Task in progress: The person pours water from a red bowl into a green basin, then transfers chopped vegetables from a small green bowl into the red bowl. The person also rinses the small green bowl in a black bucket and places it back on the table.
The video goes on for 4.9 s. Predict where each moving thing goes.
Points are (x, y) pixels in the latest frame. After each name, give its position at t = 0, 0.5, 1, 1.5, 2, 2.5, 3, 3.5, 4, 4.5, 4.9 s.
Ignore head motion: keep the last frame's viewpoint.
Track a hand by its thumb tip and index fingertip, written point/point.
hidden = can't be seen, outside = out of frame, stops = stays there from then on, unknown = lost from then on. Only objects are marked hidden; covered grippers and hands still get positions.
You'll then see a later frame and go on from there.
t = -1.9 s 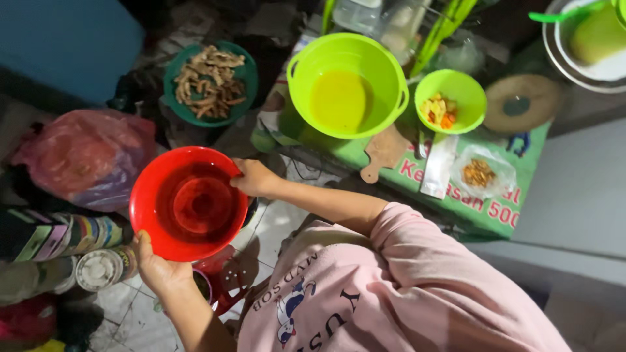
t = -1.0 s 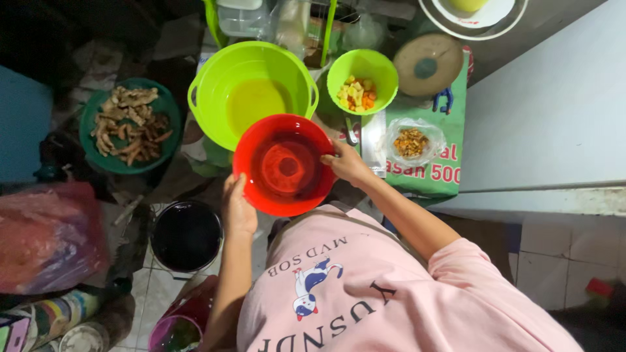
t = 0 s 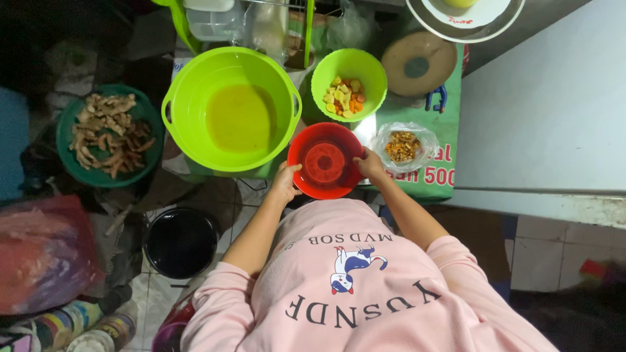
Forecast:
red bowl: (326, 160) (327, 148) (328, 146) (329, 143) (339, 144) (346, 140) (347, 140) (349, 145) (350, 146) (351, 150) (354, 151)
small green bowl: (349, 85) (349, 85) (349, 85) (349, 85) (349, 85) (349, 85) (349, 85) (349, 85) (349, 85) (371, 70) (363, 64)
clear plastic bag of peelings: (405, 147) (405, 147) (405, 147) (413, 126) (451, 131) (445, 140) stops
long flat metal blade: (366, 133) (366, 133) (366, 133) (366, 133) (366, 133) (379, 119) (386, 134) (408, 145) (410, 132) (417, 122) (417, 122)
left hand: (300, 165)/(297, 158) (305, 158)/(297, 145) (298, 164)/(295, 149) (295, 161)/(294, 150) (304, 163)/(303, 152) (309, 165)/(307, 152) (311, 164)/(310, 153) (313, 167)/(313, 153) (314, 169)/(315, 154) (317, 169)/(319, 157) (322, 168)/(324, 157)
right hand: (355, 159)/(354, 151) (357, 149)/(359, 144) (388, 145)/(382, 148) (433, 138)/(434, 136) (456, 128)/(470, 117) (374, 147)/(402, 123) (391, 160)/(404, 152) (412, 179)/(422, 174) (411, 164)/(425, 157) (374, 106)/(374, 107) (380, 100)/(382, 93)

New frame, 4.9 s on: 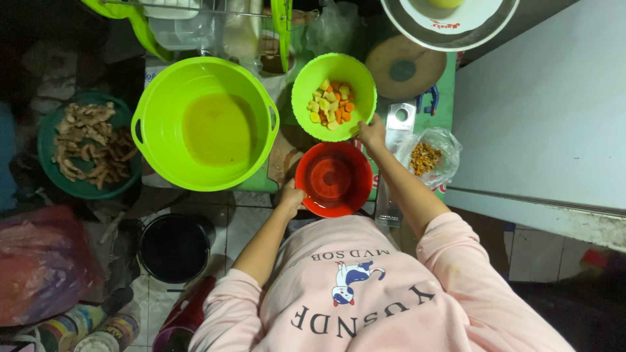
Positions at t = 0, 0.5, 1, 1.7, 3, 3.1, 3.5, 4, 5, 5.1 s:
red bowl: (334, 179) (352, 168) (350, 171) (350, 179) stops
small green bowl: (334, 97) (328, 91) (325, 88) (311, 112) stops
wooden cutting board: (284, 159) (284, 159) (284, 159) (285, 159) (304, 168) (291, 162) (245, 132) outside (253, 14) (251, 13)
small piece of turmeric root: hidden hidden hidden hidden (314, 205) (307, 199) (279, 174) (230, 198) stops
left hand: (304, 192)/(306, 180) (326, 183)/(328, 169) (327, 184)/(329, 170) (299, 187)/(286, 177) (301, 202)/(294, 200) (296, 198)/(291, 191) (277, 187)/(279, 178) (241, 199)/(240, 189) stops
right hand: (360, 122)/(363, 114) (355, 114)/(356, 110) (353, 108)/(353, 108) (360, 179)/(360, 172) (321, 198)/(314, 208) (313, 194)/(305, 203) (282, 172)/(284, 159) (266, 57)/(275, 47) (267, 10)/(284, 9) (267, 16)/(279, 13)

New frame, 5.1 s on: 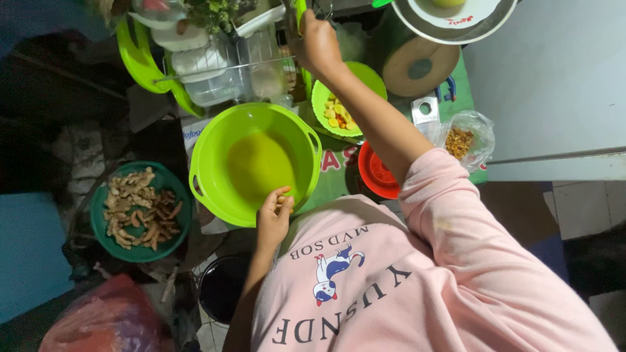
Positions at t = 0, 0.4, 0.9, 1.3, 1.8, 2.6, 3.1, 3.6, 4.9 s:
wooden cutting board: (292, 24) (280, 57) (280, 57) (280, 57) (272, 37) outside outside outside outside
small piece of turmeric root: (281, 199) (283, 202) (279, 201) (267, 198) (270, 191) (282, 193) (282, 194) (286, 194) (288, 200)
left hand: (291, 199)/(289, 190) (291, 201)/(290, 192) (287, 202)/(285, 194) (273, 198)/(270, 191) (274, 194)/(273, 185) (290, 194)/(289, 186) (292, 193)/(291, 185) (294, 194)/(293, 185) (297, 201)/(296, 193)
right hand: (296, 33)/(305, 28) (303, 41)/(307, 35) (278, 61)/(276, 48) (276, 29)/outside (276, 23)/outside (350, 30)/(359, 25) (318, 60)/(328, 56) (308, 61)/(318, 57) (324, 159)/(329, 150)

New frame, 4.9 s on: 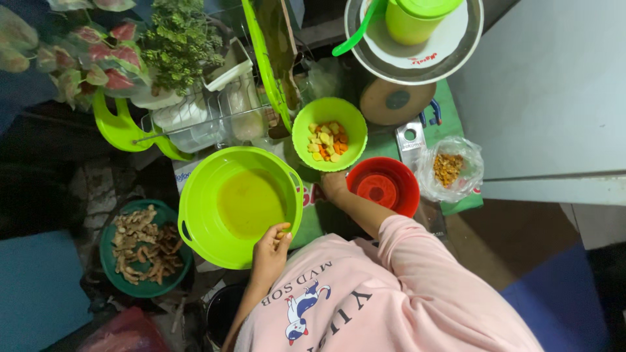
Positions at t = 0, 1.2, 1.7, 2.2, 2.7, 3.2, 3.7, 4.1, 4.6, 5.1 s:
small kitchen knife: hidden (305, 101) (292, 61) (292, 76) (288, 68) (282, 58) (287, 53) hidden hidden hidden
small piece of turmeric root: (281, 235) (285, 231) (281, 233) (283, 234) (282, 235) (280, 236) (280, 232) (286, 221) hidden hidden
left hand: (290, 235)/(288, 226) (294, 230)/(292, 222) (289, 232)/(288, 224) (291, 233)/(289, 224) (290, 236)/(289, 227) (289, 236)/(288, 227) (288, 233)/(288, 224) (294, 223)/(293, 213) (356, 216)/(354, 199) (350, 217)/(351, 206)
right hand: (322, 185)/(327, 176) (327, 123)/(329, 111) (301, 60)/(296, 44) (297, 69)/(293, 59) (294, 88)/(279, 52) (291, 88)/(284, 62) (300, 89)/(299, 74) (308, 97)/(297, 91) (392, 205)/(390, 191) (377, 200)/(376, 193)

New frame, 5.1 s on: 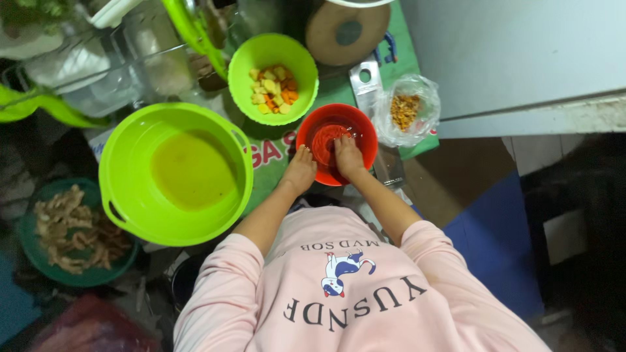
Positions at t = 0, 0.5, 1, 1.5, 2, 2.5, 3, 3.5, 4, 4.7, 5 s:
small green bowl: (273, 79) (273, 79) (273, 79) (265, 81) (266, 76) (243, 137) (239, 166) (230, 172) (211, 161) (213, 159) (224, 161)
yellow vegetable chunks: hidden hidden hidden hidden hidden hidden hidden (196, 199) (294, 152) (283, 164) (283, 164)
left hand: (311, 172)/(312, 160) (292, 183)/(292, 172) (281, 189)/(279, 180) (292, 181)/(291, 170) (289, 179)/(286, 172) (254, 157)/(251, 144) (261, 188)/(259, 174) (251, 194)/(244, 174) (224, 195)/(221, 178) (226, 197)/(221, 178) (237, 197)/(233, 179)
right hand: (339, 151)/(337, 143) (318, 158)/(312, 146) (301, 161)/(298, 156) (310, 93)/(311, 102) (314, 97)/(313, 96) (321, 126)/(317, 126) (269, 164)/(258, 145) (266, 168)/(247, 156) (321, 146)/(319, 132) (328, 135)/(326, 130) (320, 114)/(317, 110)

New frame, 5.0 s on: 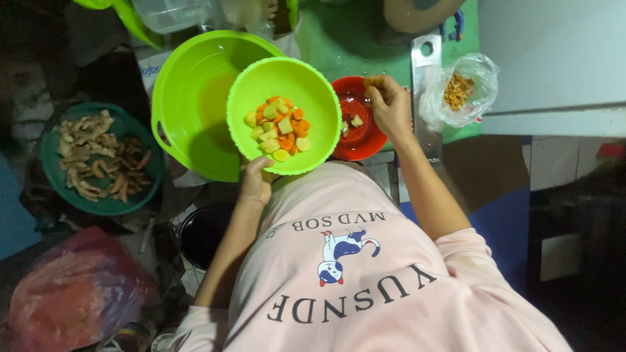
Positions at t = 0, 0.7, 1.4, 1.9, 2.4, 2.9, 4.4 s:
small green bowl: (284, 115) (302, 122) (262, 122) (290, 121) (303, 122) (262, 113) (302, 115)
yellow vegetable chunks: hidden (298, 120) (353, 125) hidden hidden hidden hidden
yellow vegetable slice: hidden hidden hidden hidden (293, 118) (363, 105) hidden
left hand: (268, 160)/(266, 141) (286, 162)/(283, 149) (254, 167)/(245, 147) (276, 163)/(271, 146) (285, 164)/(277, 139) (254, 158)/(249, 142) (287, 159)/(278, 135)
right hand: (370, 90)/(367, 85) (301, 138)/(294, 122) (359, 127)/(359, 121) (348, 95)/(343, 89) (301, 123)/(289, 108) (360, 111)/(359, 97) (332, 115)/(322, 103)

